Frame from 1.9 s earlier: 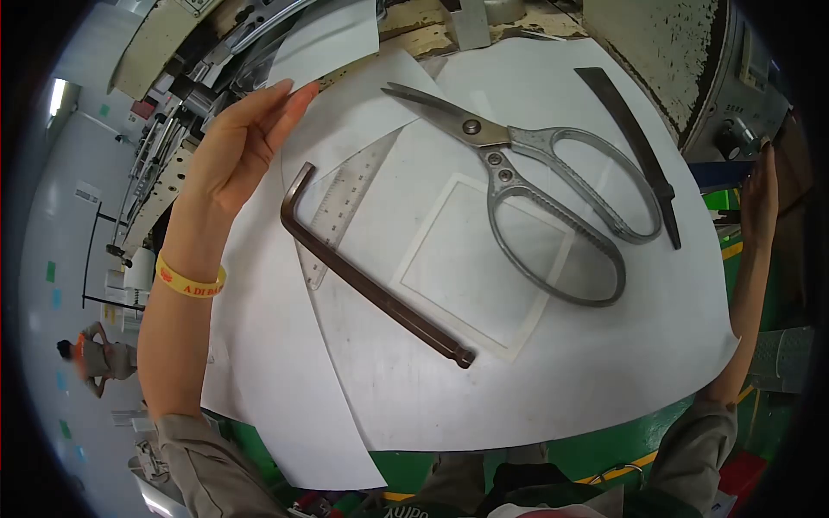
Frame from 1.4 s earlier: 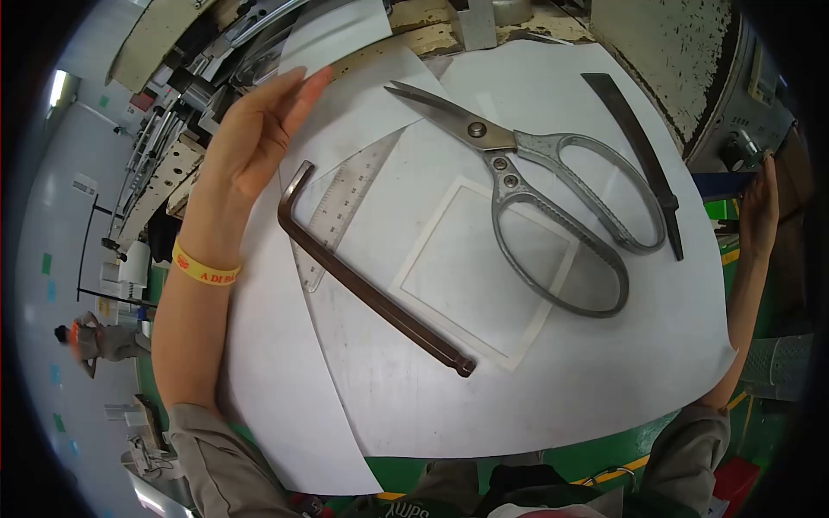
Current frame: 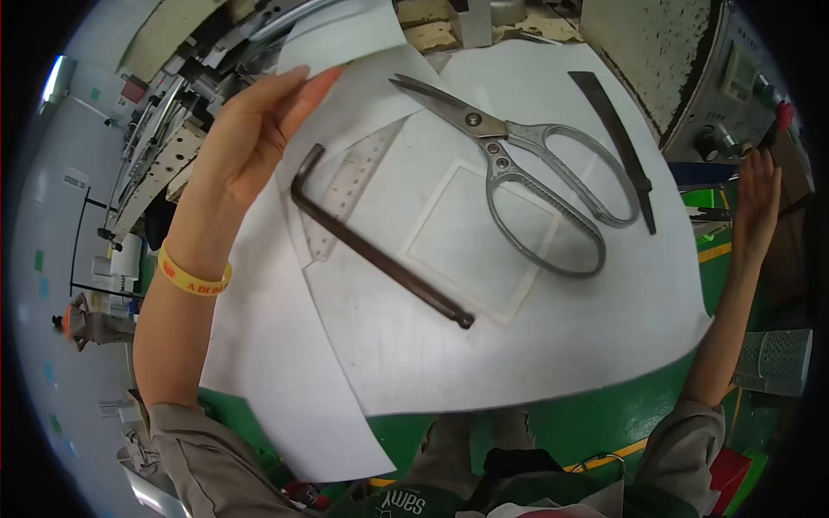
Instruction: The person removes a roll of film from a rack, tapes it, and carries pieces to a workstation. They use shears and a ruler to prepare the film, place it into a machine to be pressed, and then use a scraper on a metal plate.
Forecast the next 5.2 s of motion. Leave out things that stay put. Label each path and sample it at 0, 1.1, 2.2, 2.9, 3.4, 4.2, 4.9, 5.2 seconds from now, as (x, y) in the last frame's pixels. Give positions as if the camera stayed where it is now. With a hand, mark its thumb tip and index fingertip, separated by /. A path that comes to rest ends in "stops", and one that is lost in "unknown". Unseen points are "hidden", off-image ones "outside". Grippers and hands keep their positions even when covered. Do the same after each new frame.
white film sheet: (343, 36) (302, 239) (373, 296) (393, 282) (438, 228) (297, 284) (246, 350) (246, 352)
white film sheet: (285, 343) (285, 343) (285, 343) (285, 343) (258, 319) (144, 476) (240, 394) (246, 396)
white film sheet with cut-out windows: hidden hidden hidden hidden hidden hidden (156, 216) (222, 175)
left hand: (292, 70)/(313, 74) (181, 412)/(194, 343) (205, 263)/(229, 237) (224, 260)/(259, 233) (219, 284)/(189, 275) (153, 492)/(147, 478) (167, 359)/(172, 354) (164, 360)/(169, 350)
right hand: (775, 178)/(760, 148) (159, 62)/outside (329, 213)/(351, 74) (446, 475)/(372, 323) (515, 386)/(472, 264) (257, 436)/(221, 245) (195, 294)/(184, 214) (245, 206)/(217, 133)

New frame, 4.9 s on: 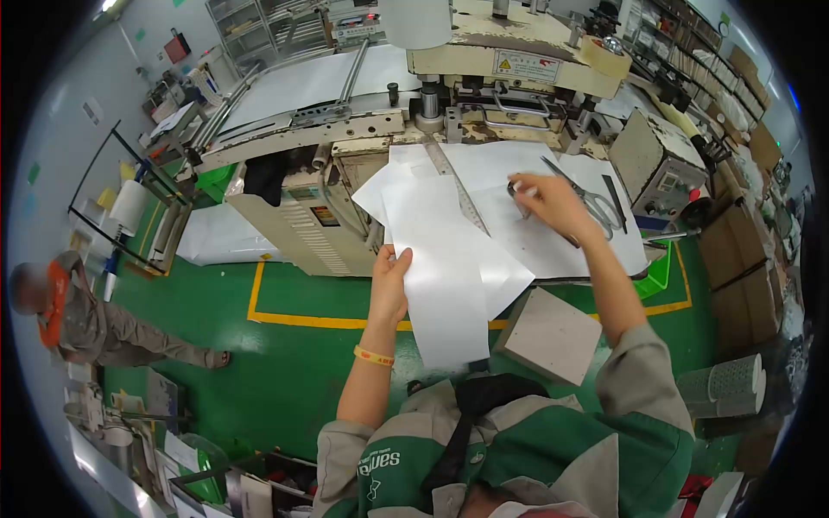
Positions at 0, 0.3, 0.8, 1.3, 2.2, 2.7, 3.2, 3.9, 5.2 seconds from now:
white film sheet: (440, 265) (440, 265) (441, 257) (466, 262) (492, 268) stops
white film sheet with cut-out windows: (486, 166) (474, 164) (485, 144) (576, 80) (608, 251) (521, 187) (516, 155) (508, 148) (510, 105)
left hand: (409, 249)/(407, 249) (407, 249)/(405, 246) (405, 250)/(402, 244) (428, 226)/(423, 216) (551, 222)/(534, 227) (477, 170)/(470, 178) (456, 139)/(452, 148) (459, 138)/(458, 145) (511, 121)/(502, 114)
right hand: (521, 205)/(513, 175) (492, 184)/(463, 139) (485, 130)/(478, 112) (608, 72)/(600, 56) (633, 247)/(615, 230) (580, 169)/(568, 160) (577, 143)/(578, 135) (565, 132)/(568, 124) (685, 219)/(684, 210)

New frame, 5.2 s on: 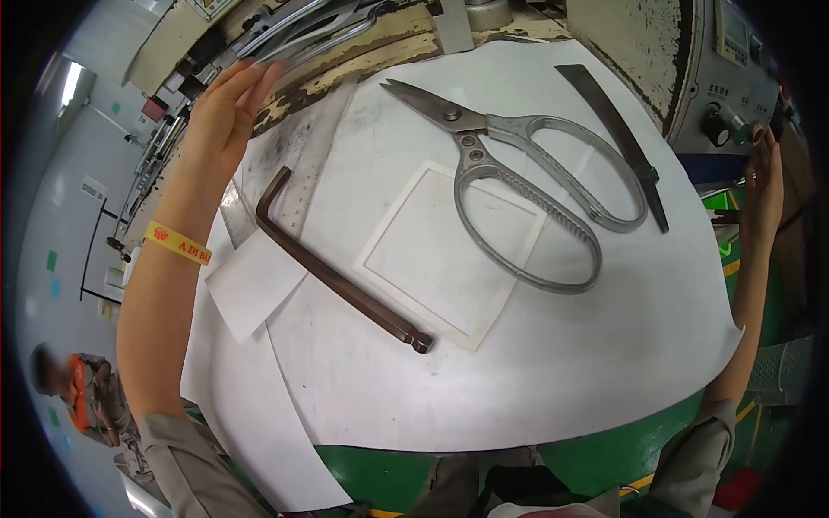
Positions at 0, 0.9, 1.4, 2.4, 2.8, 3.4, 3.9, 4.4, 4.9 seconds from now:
white film sheet with cut-out windows: (285, 36) hidden hidden hidden hidden hidden hidden hidden (284, 65)
left hand: (251, 67)/(257, 63) (383, 60)/(336, 18) outside/(360, 15) outside/(355, 12) (147, 326)/(154, 252) (184, 289)/(203, 251) (80, 322)/(93, 293) (116, 377)/(130, 360) (117, 340)/(180, 322)
right hand: (779, 150)/(766, 127) (769, 152)/(765, 131) (765, 145)/(762, 126) (766, 141)/(757, 124) (759, 138)/(753, 124) (757, 138)/(752, 122) outside (331, 31)/outside (270, 106)/(358, 48)

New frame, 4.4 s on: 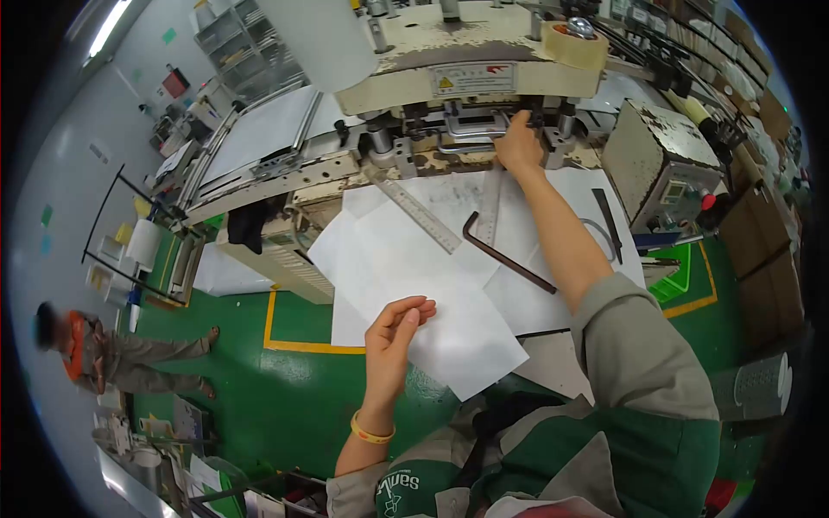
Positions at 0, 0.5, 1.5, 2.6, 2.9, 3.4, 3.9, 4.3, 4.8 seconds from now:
white film sheet with cut-out windows: hidden (500, 167) (530, 272) (544, 266) (531, 251) stops
small square film piece: hidden hidden hidden (609, 184) (573, 295) (452, 322) (460, 303) (413, 304) (443, 290)
glossy white film sheet: (343, 259) (343, 259) (343, 259) (343, 259) (343, 259) (343, 259) (352, 277) (333, 322) (291, 336)
left hand: (415, 311)/(424, 300) (414, 288)/(440, 282) (527, 285)/(523, 263) (501, 236)/(505, 227) (518, 304)/(489, 281) (342, 282)/(346, 293) (310, 243)/(311, 244) (304, 311)/(306, 301) (262, 344)/(258, 327)
right hand: (499, 138)/(524, 117) (532, 208)/(545, 186) (553, 233)/(549, 185) (628, 185)/(622, 191) (591, 282)/(586, 281) (463, 312)/(465, 318) (470, 293)/(464, 291) (422, 294)/(422, 297) (453, 281)/(445, 280)

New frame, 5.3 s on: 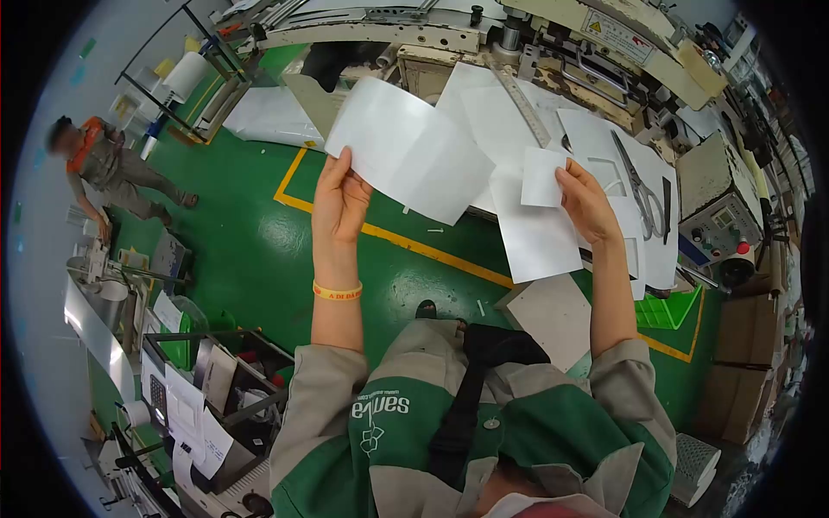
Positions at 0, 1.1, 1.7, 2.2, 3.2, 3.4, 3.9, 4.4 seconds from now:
white film sheet: (518, 194) (518, 194) (518, 194) (530, 192) (606, 226) (607, 216) (680, 327) (689, 308)
white film sheet: hidden hidden hidden (485, 117) (535, 174) (534, 180) (536, 196) (507, 187)
white film sheet with cut-out windows: (606, 188) (606, 188) (606, 188) (606, 188) (579, 164) (568, 166) (651, 315) hidden
small square film piece: (544, 177) (219, 418) (220, 431) hidden hidden hidden hidden hidden
glossy white film sheet: (408, 149) (200, 454) hidden hidden hidden hidden hidden hidden
left hand: (341, 151)/(349, 132) (217, 421)/(219, 421) (218, 432)/(225, 431) (325, 254)/(324, 241) (545, 195)/(547, 178) (507, 187)/(490, 160) (519, 210)/(492, 197) (484, 206)/(463, 193)
right hand: (559, 171)/(546, 163) (301, 300)/(302, 294) (335, 293)/(339, 282) (550, 224)/(570, 176) (626, 239)/(640, 227) (626, 233)/(636, 218) (706, 356)/(700, 350) (701, 305)/(700, 303)

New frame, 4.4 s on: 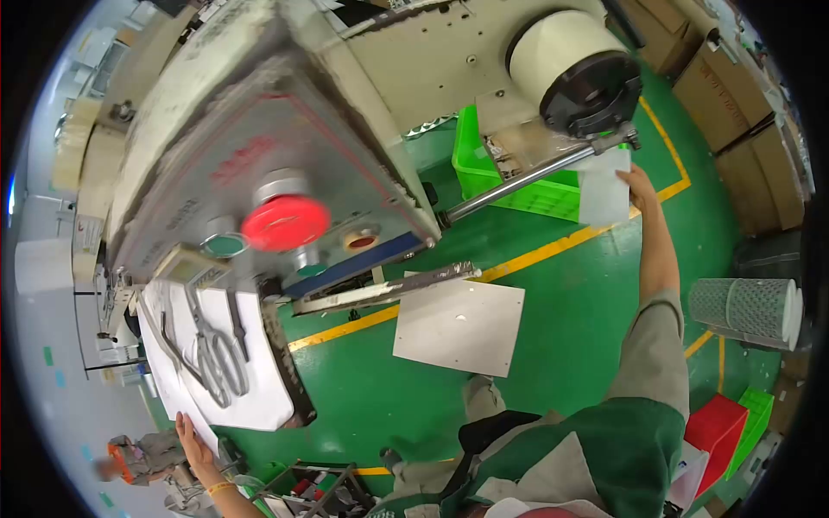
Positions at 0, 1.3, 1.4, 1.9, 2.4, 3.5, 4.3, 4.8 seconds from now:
white film sheet: (181, 395) (129, 429) (129, 424) (149, 354) (136, 310) (142, 283) (143, 263) (138, 263)
left hand: (184, 417)/(181, 410) (133, 440)/(127, 430) (136, 439)/(130, 429) (134, 389)/(137, 374) (116, 346)/(121, 330) (137, 307)/(141, 297) (139, 288)/(142, 274) (135, 287)/(138, 273)
right hand: (615, 171)/(614, 165) (150, 434)/(149, 415) (126, 406)/(137, 396) (140, 314)/(144, 301) (132, 261)/(142, 245) (378, 244)/(408, 182) (376, 224)/(447, 164) (385, 213)/(441, 157)

